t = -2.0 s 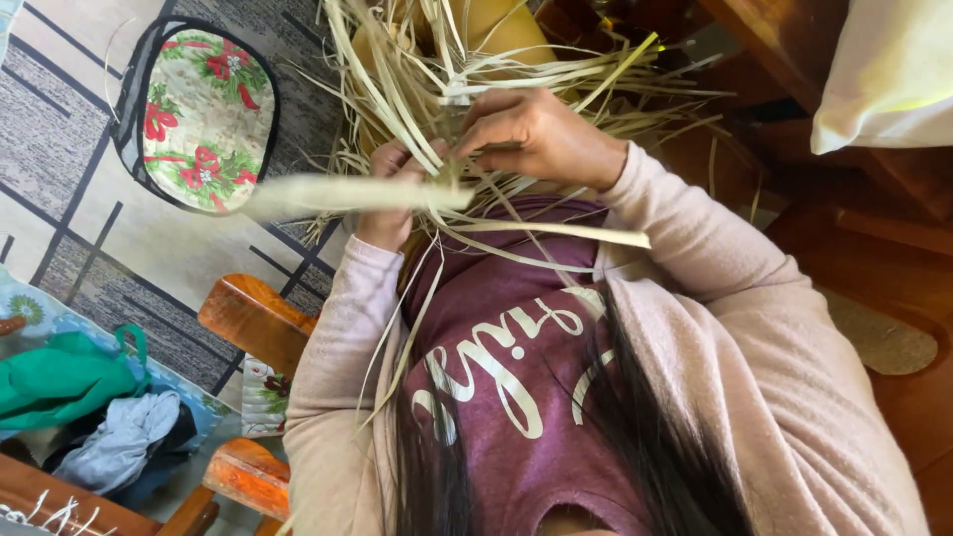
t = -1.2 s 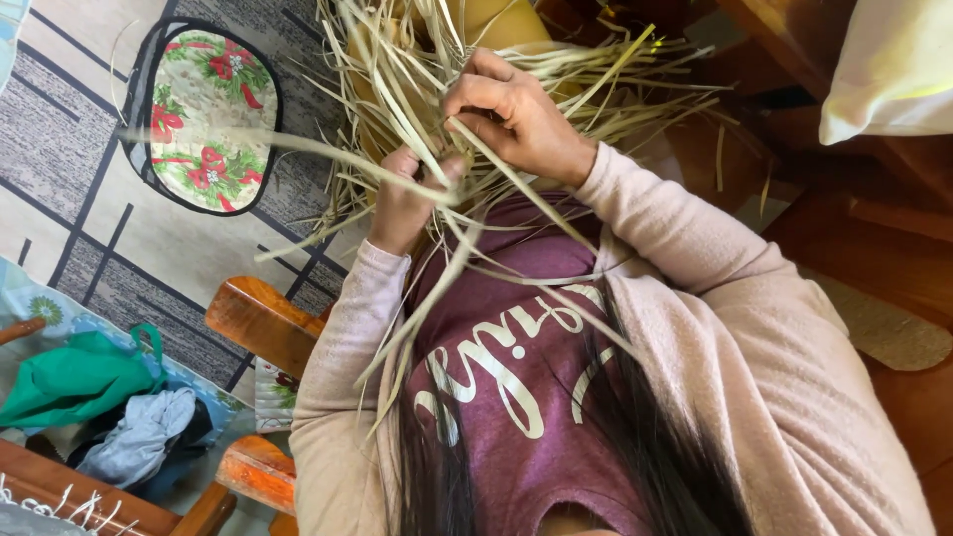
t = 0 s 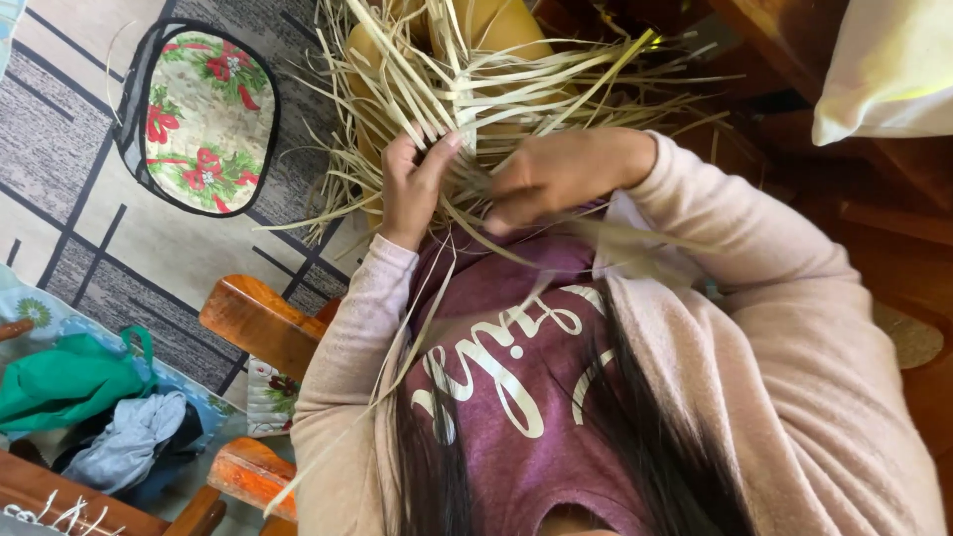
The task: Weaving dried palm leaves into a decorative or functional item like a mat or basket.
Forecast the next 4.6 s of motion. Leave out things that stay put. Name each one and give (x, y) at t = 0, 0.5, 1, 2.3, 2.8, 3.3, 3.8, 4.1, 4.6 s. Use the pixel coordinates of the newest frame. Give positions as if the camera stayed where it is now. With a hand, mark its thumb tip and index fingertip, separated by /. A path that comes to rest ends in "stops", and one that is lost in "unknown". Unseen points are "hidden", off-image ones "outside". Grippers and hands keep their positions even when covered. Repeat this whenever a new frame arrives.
partly woven dried palm leaf piece: (463, 119) (469, 115) (473, 92) (436, 110) (446, 124) (436, 117) (439, 120) (447, 124) (438, 120)
left hand: (461, 136)/(460, 148) (471, 151)/(453, 181) (431, 150)/(449, 143) (427, 137)/(432, 147) (428, 150)/(436, 155) (420, 151)/(430, 156) (452, 163)/(449, 160) (441, 152)/(442, 165) (435, 148)/(439, 156)
right hand: (504, 221)/(522, 229) (492, 154)/(499, 147) (406, 180)/(423, 199) (468, 136)/(420, 116) (447, 141)/(438, 131) (431, 145)/(432, 136) (449, 132)/(449, 128) (442, 125)/(430, 116) (441, 163)/(444, 148)

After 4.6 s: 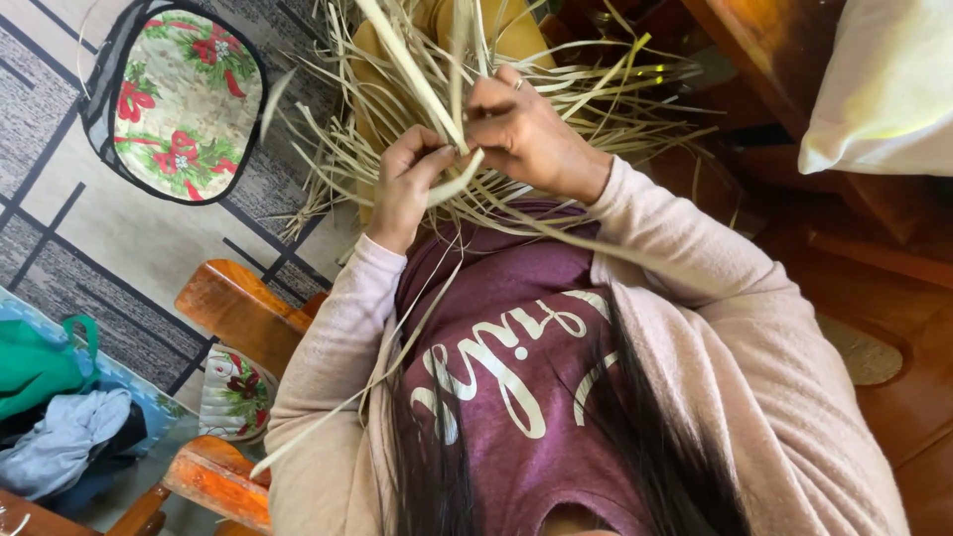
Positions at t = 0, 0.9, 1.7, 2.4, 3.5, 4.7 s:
partly woven dried palm leaf piece: (459, 122) (466, 117) (471, 121) (471, 124) (473, 148) (459, 147)
left hand: (452, 149)/(455, 157) (473, 149)/(476, 135) (476, 158)/(482, 151) (485, 156)/(490, 151) (473, 131)/(466, 150) (434, 189)/(444, 167)
right hand: (458, 164)/(464, 150) (460, 147)/(475, 132) (471, 143)/(480, 132) (480, 144)/(480, 135) (471, 123)/(457, 134) (493, 179)/(486, 126)

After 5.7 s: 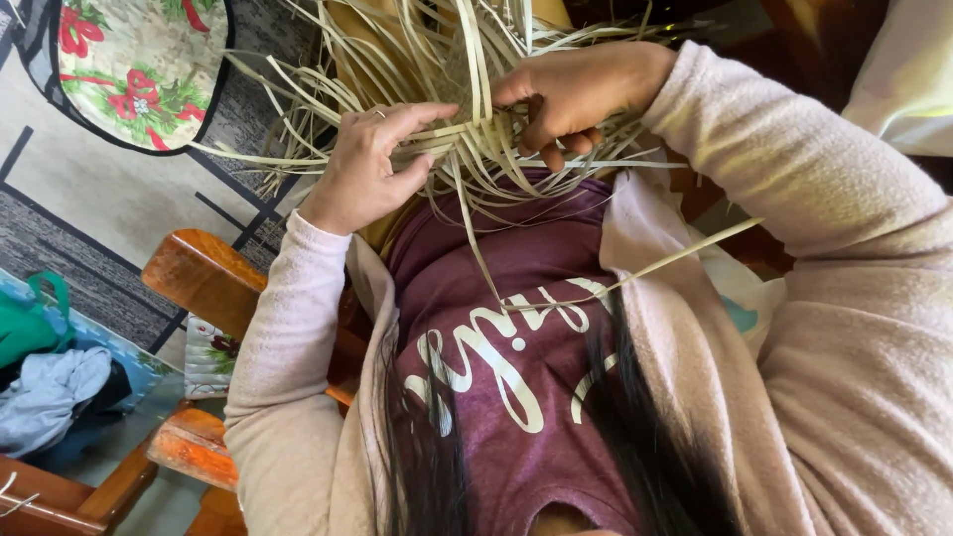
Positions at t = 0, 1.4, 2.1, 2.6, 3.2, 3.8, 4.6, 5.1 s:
partly woven dried palm leaf piece: (476, 119) (487, 104) (496, 96) (494, 71) (453, 65) (480, 135) (446, 75) (464, 92)
left hand: (433, 153)/(455, 115) (428, 163)/(406, 164) (465, 104)/(457, 129) (493, 106)/(484, 95) (464, 97)/(459, 100) (487, 92)/(466, 107) (425, 78)/(410, 87) (449, 125)/(446, 132)
right hand: (527, 154)/(509, 150) (533, 183)/(522, 151) (508, 197)/(522, 200) (516, 105)/(501, 92) (467, 81)/(450, 80) (342, 101)/(385, 112) (409, 240)/(388, 223) (581, 169)/(600, 177)

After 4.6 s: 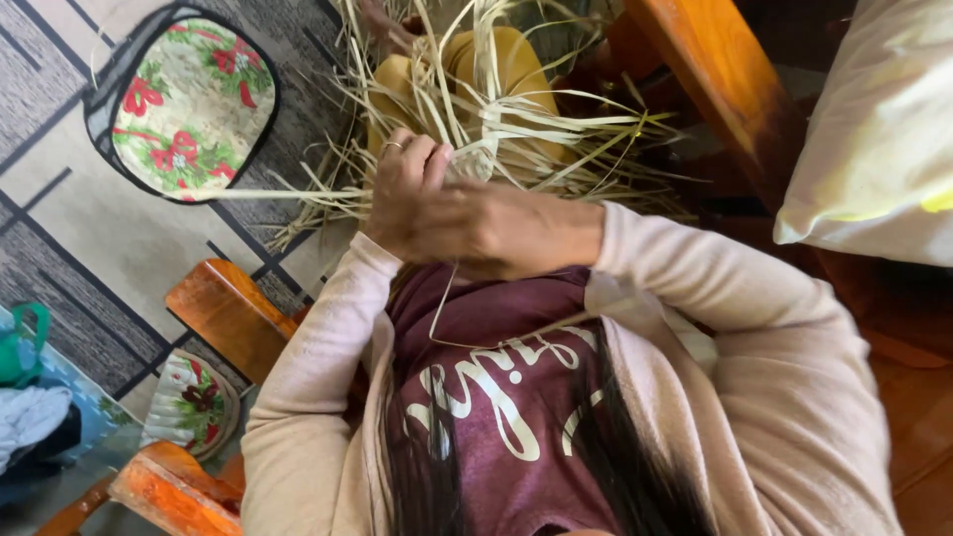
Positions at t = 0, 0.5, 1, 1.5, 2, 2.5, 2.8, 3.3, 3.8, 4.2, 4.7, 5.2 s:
partly woven dried palm leaf piece: (476, 149) (485, 166) (475, 168) (465, 168) (460, 165) (463, 165) (470, 173) stops
left hand: (455, 152)/(441, 159) (470, 190)/(466, 196) (463, 191)/(469, 204) (456, 189)/(453, 194) (455, 201)/(460, 204) (468, 198)/(473, 203) (475, 197)/(474, 213) (463, 194)/(464, 175) (479, 209)/(479, 210) (480, 206)/(483, 202) (473, 202)/(477, 202) (485, 207)/(475, 204)
right hand: (435, 268)/(423, 250) (578, 226)/(593, 234) (488, 234)/(511, 233) (492, 191)/(501, 189) (457, 196)/(462, 186) (466, 200)/(464, 189) (461, 192)/(458, 168) (470, 232)/(465, 214) (464, 191)/(468, 171) (470, 195)/(479, 185) (471, 211)/(471, 202) (479, 182)/(478, 183)

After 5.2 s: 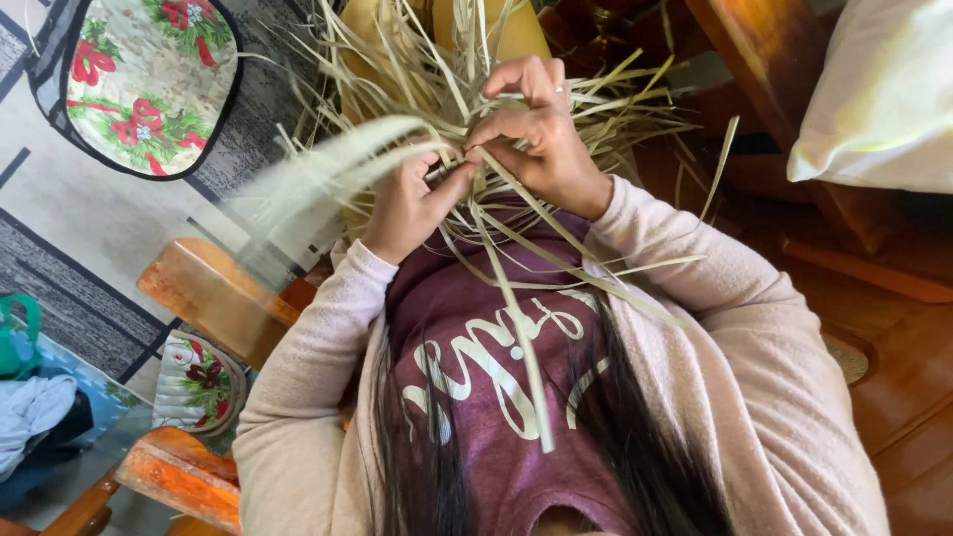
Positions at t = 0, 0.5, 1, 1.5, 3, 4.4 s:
partly woven dried palm leaf piece: (462, 127) (464, 129) (455, 118) (468, 91) (448, 119) (448, 128)
left hand: (476, 167)/(465, 164) (464, 142)/(473, 144) (450, 138)/(457, 141) (465, 143)/(462, 139) (433, 122)/(412, 129) (453, 162)/(452, 164)
right hand: (468, 138)/(467, 140) (461, 142)/(440, 97) (477, 106)/(483, 108) (423, 178)/(399, 188) (468, 146)/(462, 137) (464, 155)/(465, 155)

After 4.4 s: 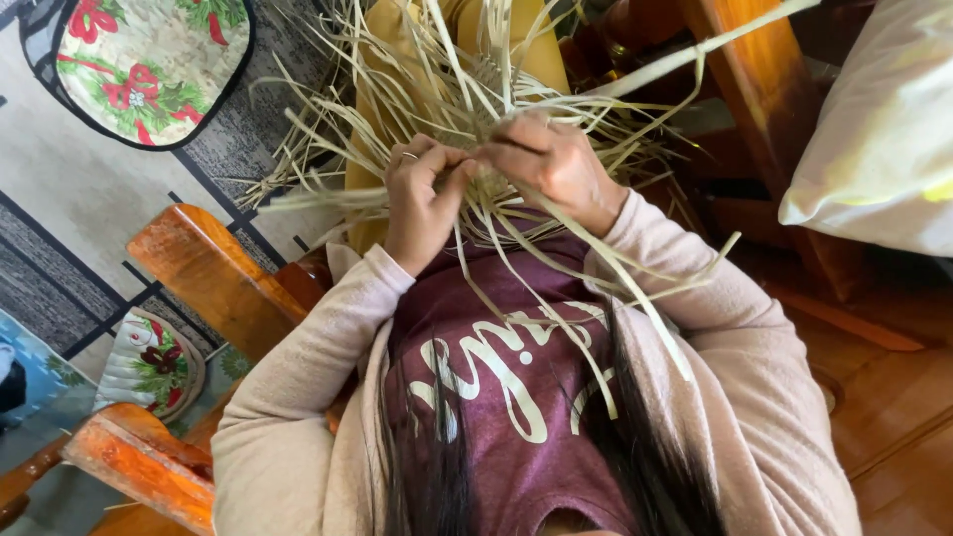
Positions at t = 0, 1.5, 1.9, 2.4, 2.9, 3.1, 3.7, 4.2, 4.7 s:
partly woven dried palm leaf piece: (474, 131) (475, 133) (483, 133) (490, 131) (484, 127) (483, 123) (478, 121) (472, 108) (443, 140)
left hand: (472, 164)/(470, 167) (491, 178)/(486, 174) (486, 154)/(478, 153) (494, 157)/(489, 169) (479, 146)/(481, 159) (489, 153)/(485, 156) (492, 147)/(458, 126) (486, 133)/(482, 140) (504, 143)/(490, 117)
right hand: (487, 158)/(487, 158) (471, 142)/(475, 121) (495, 135)/(482, 128) (482, 138)/(495, 132) (487, 145)/(489, 144) (500, 159)/(498, 151) (486, 132)/(487, 131) (485, 134)/(490, 129) (439, 178)/(449, 162)

